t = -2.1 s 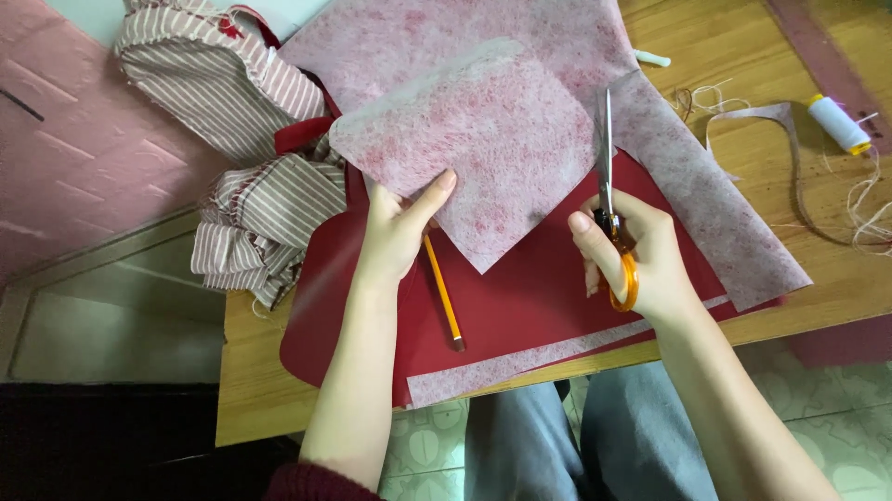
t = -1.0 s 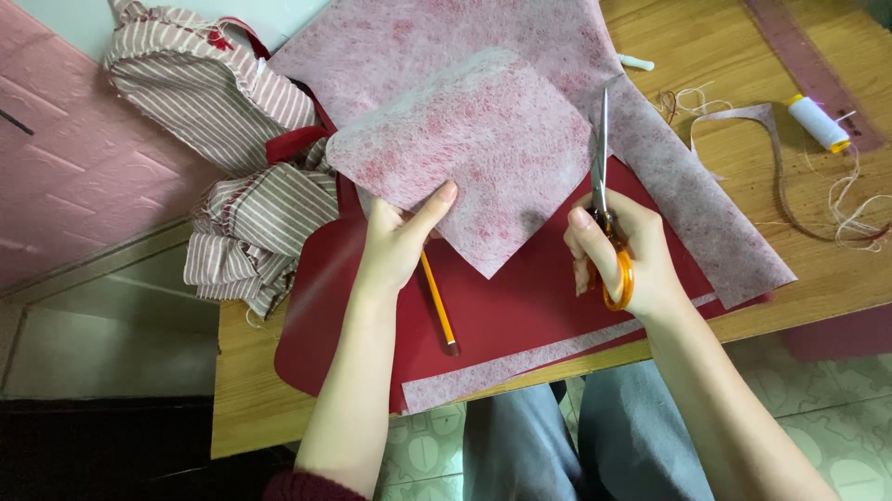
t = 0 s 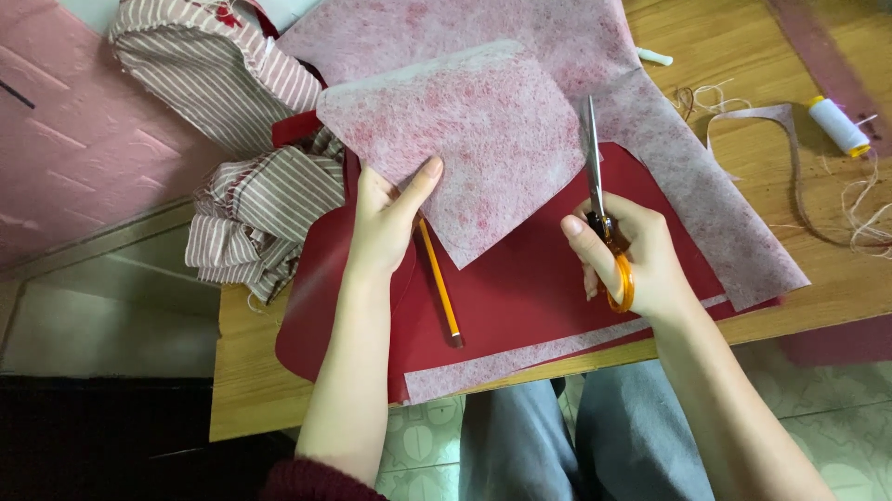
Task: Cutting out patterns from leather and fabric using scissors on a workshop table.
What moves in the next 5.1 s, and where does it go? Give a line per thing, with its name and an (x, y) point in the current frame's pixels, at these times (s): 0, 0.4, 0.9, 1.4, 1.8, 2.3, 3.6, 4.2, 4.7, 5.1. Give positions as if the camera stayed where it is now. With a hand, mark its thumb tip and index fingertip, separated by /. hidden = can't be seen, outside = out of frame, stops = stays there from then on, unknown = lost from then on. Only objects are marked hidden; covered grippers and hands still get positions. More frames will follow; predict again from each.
orange-handled scissors: (599, 218) (598, 222) (586, 227) (593, 220) (587, 224) stops
red leather cutout with pale backing: (457, 142) (453, 142) (440, 140) (431, 140) (442, 139) stops
left hand: (435, 167)/(419, 136) (430, 164)/(409, 128) (413, 154)/(389, 113) (399, 154)/(373, 112) (417, 156)/(394, 115) (431, 161)/(413, 126) (417, 159)/(393, 116) (419, 159)/(394, 115) (425, 162)/(403, 121) (428, 161)/(405, 122)
right hand: (568, 223)/(570, 241) (564, 227)/(570, 246) (554, 237)/(569, 254) (556, 229)/(578, 250) (558, 233)/(575, 256) (568, 226)/(569, 254) (547, 237)/(576, 261) (559, 234)/(574, 254) (561, 234)/(572, 257) (562, 234)/(562, 255)

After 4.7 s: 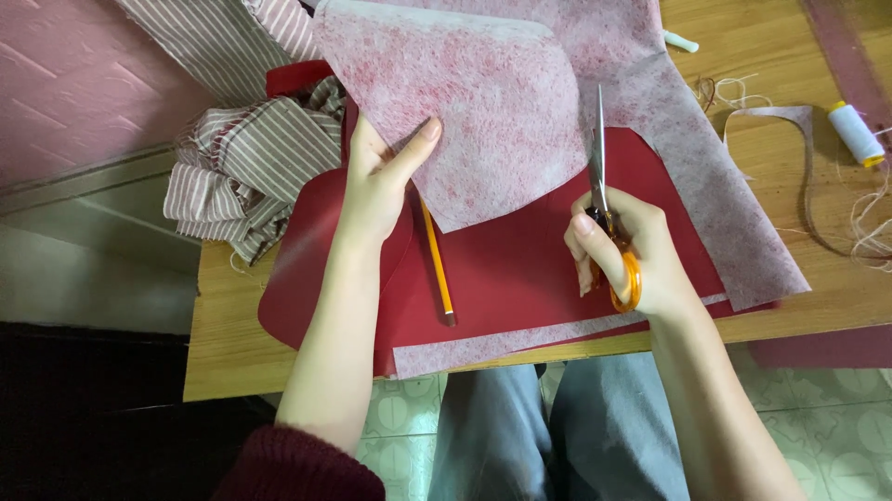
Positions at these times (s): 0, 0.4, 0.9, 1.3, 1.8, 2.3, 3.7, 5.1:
orange-handled scissors: (601, 210) (600, 211) (639, 189) (655, 186) (646, 185) (681, 176) (709, 175) (680, 188)
red leather cutout with pale backing: (460, 109) (461, 109) (461, 108) (483, 131) (490, 157) (486, 121) (546, 129) (510, 198)
left hand: (436, 127)/(414, 79) (439, 126)/(417, 80) (438, 125)/(419, 83) (459, 152)/(444, 151) (482, 140)/(455, 116) (445, 125)/(436, 104) (474, 150)/(454, 115) (407, 180)/(388, 196)
right hand: (572, 217)/(579, 242) (572, 217)/(568, 239) (595, 188)/(595, 201) (595, 189)/(621, 189) (583, 200)/(612, 194) (642, 160)/(643, 171) (651, 169)/(677, 149) (600, 203)/(666, 144)

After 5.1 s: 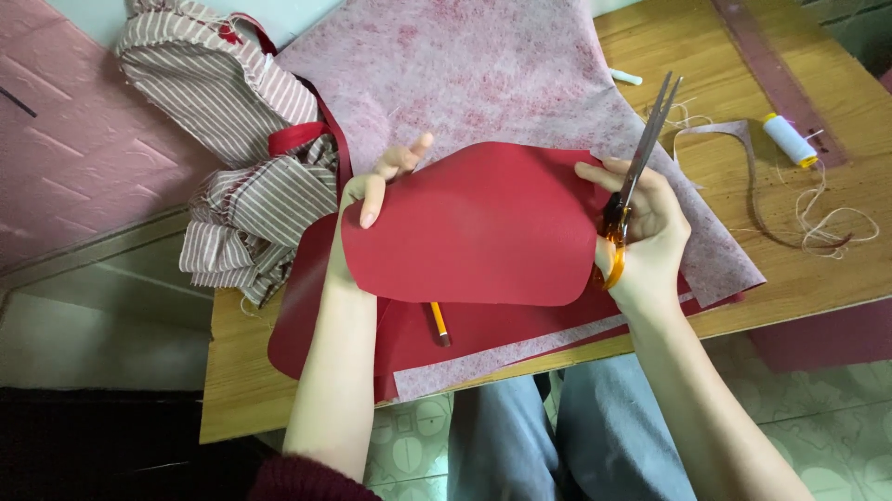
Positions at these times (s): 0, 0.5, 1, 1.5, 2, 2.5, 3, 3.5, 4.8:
orange-handled scissors: (623, 203) (638, 196) (659, 178) (608, 179) (642, 187) (633, 195) (577, 239) (583, 234) (575, 242)
red leather cutout with pale backing: (477, 225) (501, 165) (526, 219) (523, 285) (499, 243) (483, 257) (484, 290) stops
left hand: (384, 218)/(371, 233) (435, 179)/(420, 185) (448, 255)/(453, 176) (495, 207)/(483, 234) (476, 180)/(440, 201) (476, 188)/(435, 207) (502, 221)/(446, 227) stops
right hand: (557, 223)/(606, 167) (597, 191)/(624, 169) (611, 193)/(625, 160) (584, 219)/(569, 182) (603, 203)/(595, 166) (639, 207)/(615, 163) (583, 257)/(558, 235) (593, 254)/(560, 227) (574, 265)/(547, 231)

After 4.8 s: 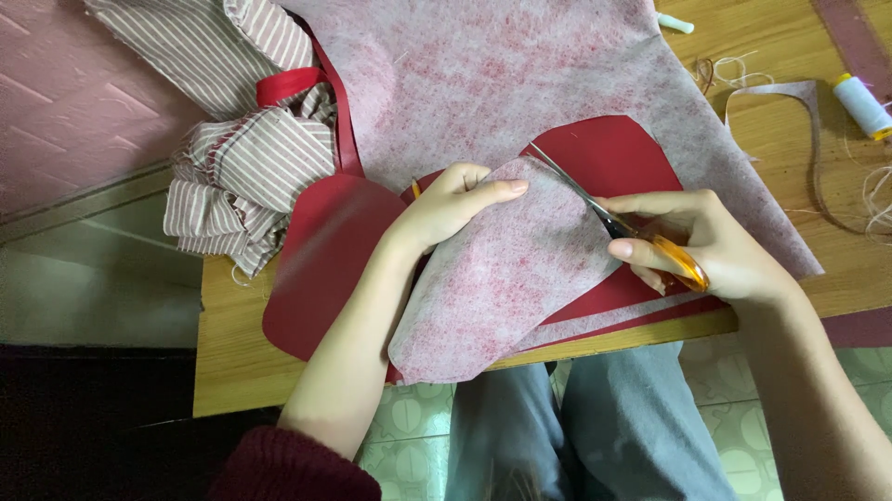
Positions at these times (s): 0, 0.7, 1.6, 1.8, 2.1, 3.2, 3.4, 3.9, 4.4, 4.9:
orange-handled scissors: (615, 223) (614, 225) (614, 224) (615, 223) (622, 224) (708, 152) (729, 136) (840, 152) outside outside
red leather cutout with pale backing: (499, 270) (499, 270) (500, 270) (501, 269) (501, 267) (523, 235) (508, 196) (594, 224) (684, 217) (850, 309)
left hand: (527, 188)/(467, 202) (527, 191)/(466, 204) (528, 192)/(468, 203) (529, 192)/(469, 203) (527, 190)/(466, 202) (506, 151)/(453, 171) (462, 122)/(460, 135) (542, 302)/(583, 317) (682, 274)/(741, 300) (850, 320)/outside
right hand: (612, 249)/(582, 208) (612, 252)/(581, 211) (608, 257)/(583, 211) (609, 255)/(583, 209) (618, 253)/(592, 213) (695, 162)/(676, 127) (710, 149)/(697, 121) (791, 142)/(848, 121) (877, 293)/outside outside

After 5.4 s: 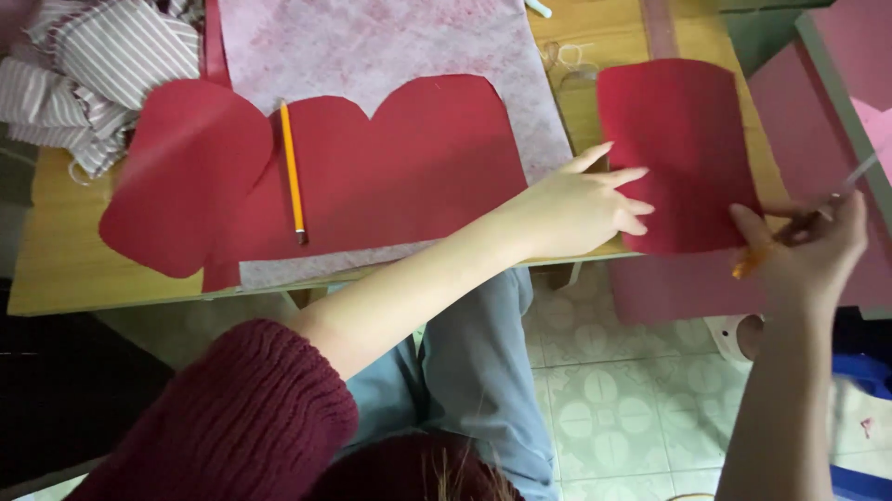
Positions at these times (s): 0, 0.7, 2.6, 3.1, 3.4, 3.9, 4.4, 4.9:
orange-handled scissors: (801, 225) (808, 212) (646, 392) (637, 299) (650, 306) (733, 280) stops
red leather cutout with pale backing: (677, 156) (655, 150) stops
left hand: (616, 218)/(640, 236) (620, 238)/(630, 234) unknown
right hand: (738, 209)/(806, 212) (727, 205)/(800, 216) (620, 362)/(644, 380) (620, 281)/(633, 276) (630, 281)/(651, 279) (700, 271)/(732, 280) stops

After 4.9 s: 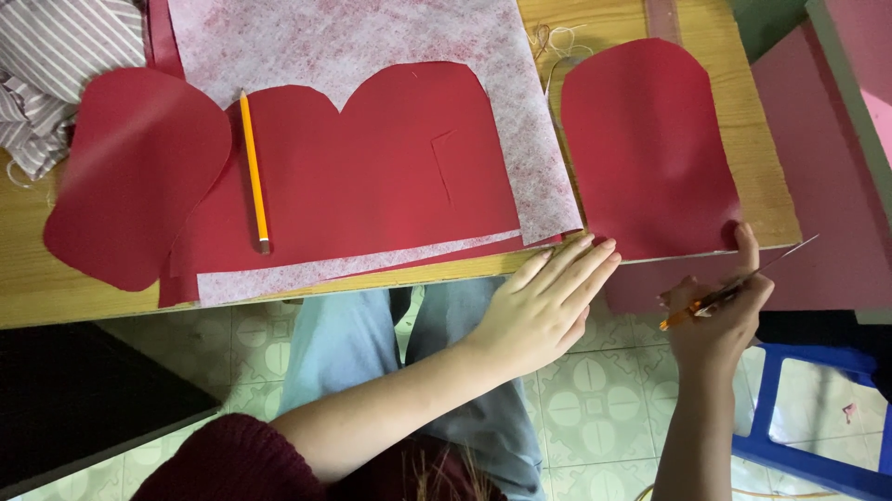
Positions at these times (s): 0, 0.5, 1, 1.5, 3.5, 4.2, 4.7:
orange-handled scissors: (728, 291) (729, 287) (726, 287) (731, 287) outside (716, 68) (585, 316)
red leather cutout with pale backing: (648, 152) (648, 152) (648, 151) (647, 151) (618, 77) (375, 64) (228, 63)
left hand: (586, 302)/(617, 257) (586, 299)/(616, 256) (588, 299)/(616, 255) (582, 299)/(613, 252) (356, 64)/(381, 56) (109, 36)/(131, 35) (50, 81)/(73, 75)
right hand: (696, 280)/(725, 287) (694, 282)/(722, 282) (692, 284)/(726, 266) (697, 286)/(726, 259) outside/(882, 67) (595, 34)/(646, 37) (529, 296)/(565, 305)

